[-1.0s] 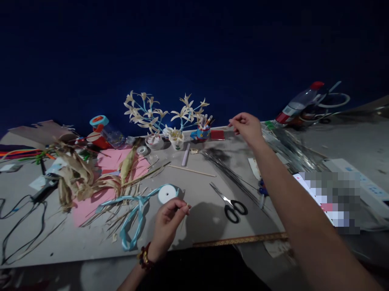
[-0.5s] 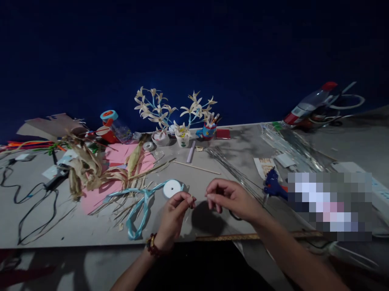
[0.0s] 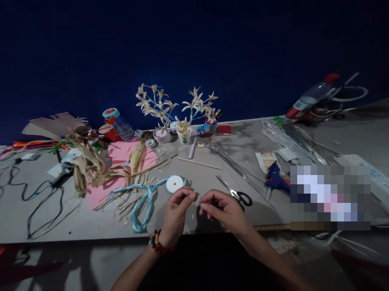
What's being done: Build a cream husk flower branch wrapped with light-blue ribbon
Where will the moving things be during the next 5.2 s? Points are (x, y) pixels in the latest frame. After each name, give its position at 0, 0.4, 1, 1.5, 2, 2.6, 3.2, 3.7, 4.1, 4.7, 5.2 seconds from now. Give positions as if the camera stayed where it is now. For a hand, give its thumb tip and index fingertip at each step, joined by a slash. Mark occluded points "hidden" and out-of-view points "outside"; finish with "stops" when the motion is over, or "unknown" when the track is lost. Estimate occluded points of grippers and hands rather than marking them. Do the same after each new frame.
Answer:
left hand: (194, 194)/(193, 197) (194, 194)/(193, 194) (195, 194)/(193, 194) (195, 193)/(193, 192) (200, 199)/(199, 204) (197, 193)/(197, 196) (197, 192)/(196, 193) (195, 193)/(197, 193) (196, 194)/(199, 196) stops
right hand: (203, 206)/(204, 207) (197, 202)/(200, 204) (197, 199)/(200, 204) (196, 199)/(199, 203) (203, 193)/(205, 197) (203, 191)/(203, 196) (199, 197)/(201, 202) (198, 197)/(202, 203) stops

